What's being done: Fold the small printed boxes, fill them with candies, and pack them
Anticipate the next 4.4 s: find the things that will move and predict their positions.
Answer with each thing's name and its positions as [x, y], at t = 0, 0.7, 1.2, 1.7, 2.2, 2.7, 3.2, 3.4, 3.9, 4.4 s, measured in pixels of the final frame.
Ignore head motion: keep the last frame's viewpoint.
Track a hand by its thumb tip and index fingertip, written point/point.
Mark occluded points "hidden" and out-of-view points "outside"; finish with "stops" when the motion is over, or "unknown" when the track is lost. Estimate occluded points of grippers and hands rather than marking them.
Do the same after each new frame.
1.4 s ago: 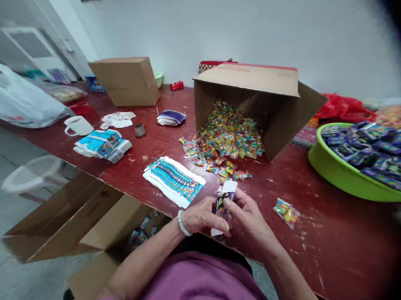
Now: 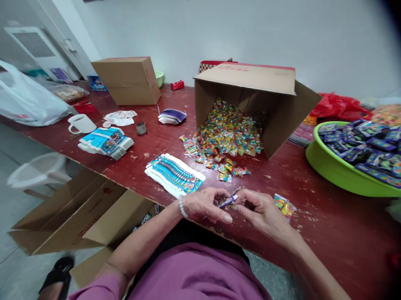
purple printed candy box: [229, 201] [227, 207] [224, 201] [224, 193] [225, 205] [223, 211] [220, 208] stops
left hand: [233, 224]/[234, 208] [233, 232]/[234, 212] [240, 209]/[234, 209] [228, 199]/[217, 177] [226, 197]/[224, 189] [226, 200]/[222, 190] [222, 195]/[213, 188] [224, 197]/[219, 194] [219, 190]/[225, 194] [217, 186]/[233, 203]
right hand: [235, 205]/[239, 212] [233, 220]/[232, 214] [231, 198]/[223, 197] [233, 191]/[234, 177] [233, 191]/[230, 190] [232, 199]/[233, 188] [230, 195]/[231, 194] [229, 197]/[229, 198] [229, 196]/[228, 197] [225, 194]/[223, 196]

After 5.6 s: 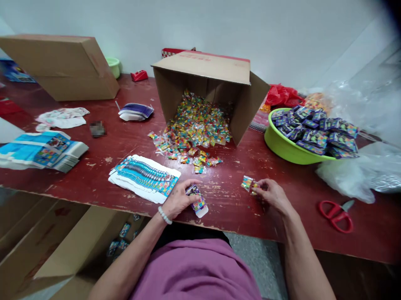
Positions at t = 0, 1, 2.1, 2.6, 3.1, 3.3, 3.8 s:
left hand: [202, 199]/[201, 185] [209, 207]/[211, 189] [199, 183]/[208, 182] [202, 184]/[211, 184] [200, 181]/[210, 184] [199, 185]/[208, 183] [206, 184]/[208, 180]
right hand: [254, 188]/[259, 187] [210, 189]/[207, 192] [205, 195]/[203, 197] [203, 193]/[205, 194] [203, 192]/[206, 195] [204, 195]/[201, 195] [208, 194]/[206, 194]

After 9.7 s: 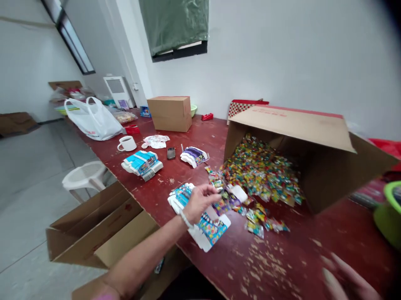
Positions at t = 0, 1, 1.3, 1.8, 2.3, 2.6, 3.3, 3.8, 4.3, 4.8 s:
purple printed candy box: [226, 195] [239, 294] [251, 277] [247, 293] outside outside outside [249, 288] [239, 260] outside
small wrapped candy: hidden [343, 297] [343, 297] [343, 297] [343, 297] [343, 297] [343, 297] [343, 297] [312, 282] [275, 278]
left hand: [222, 195]/[215, 192] outside [259, 297]/[249, 260] [251, 283]/[249, 261] [251, 283]/[244, 264] [242, 259]/[259, 281] [254, 265]/[269, 284] [263, 278]/[258, 258] [247, 253]/[237, 230] outside/[260, 277]

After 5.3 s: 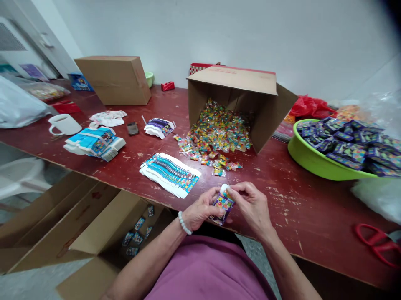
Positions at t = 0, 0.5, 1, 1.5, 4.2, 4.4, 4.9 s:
purple printed candy box: [221, 207] [213, 200] [213, 203] [211, 205] hidden hidden hidden
left hand: [227, 214]/[228, 194] [214, 183]/[223, 186] [213, 185]/[220, 189] [211, 182]/[219, 182] [190, 182]/[181, 175] [194, 187]/[182, 178] [193, 187]/[183, 178]
right hand: [230, 190]/[230, 193] [226, 195]/[229, 185] [222, 193]/[219, 194] [219, 192]/[218, 187] [262, 167]/[260, 164] [222, 179]/[219, 175] [197, 172]/[201, 173]

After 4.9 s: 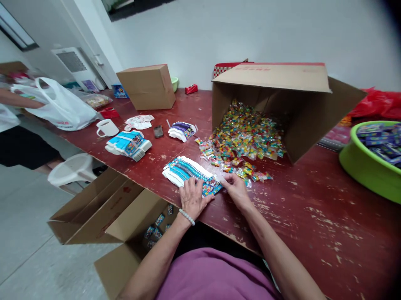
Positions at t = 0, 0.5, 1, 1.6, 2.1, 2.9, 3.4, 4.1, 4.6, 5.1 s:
blue printed candy box: [212, 187] [212, 205] [209, 209] [215, 202] [216, 217] [216, 219] [212, 219] [209, 243] [195, 218] [210, 206]
small wrapped candy: [266, 178] [266, 178] [266, 178] [266, 178] [266, 178] [266, 178] [266, 178] [265, 180] [257, 190] [234, 209]
left hand: [214, 196]/[204, 184] [214, 203]/[224, 206] [221, 215]/[223, 215] [220, 208]/[209, 185] [219, 203]/[218, 202] [210, 193]/[229, 198] [214, 196]/[226, 196] [216, 240]/[213, 225] [203, 220]/[204, 210] [226, 208]/[218, 194]
right hand: [219, 180]/[223, 181] [220, 183]/[222, 181] [216, 203]/[212, 197] [223, 198]/[228, 185] [222, 200]/[224, 204] [218, 206]/[220, 207] [219, 208]/[217, 211] [265, 182]/[267, 178] [259, 199]/[261, 188] [232, 219]/[235, 197]

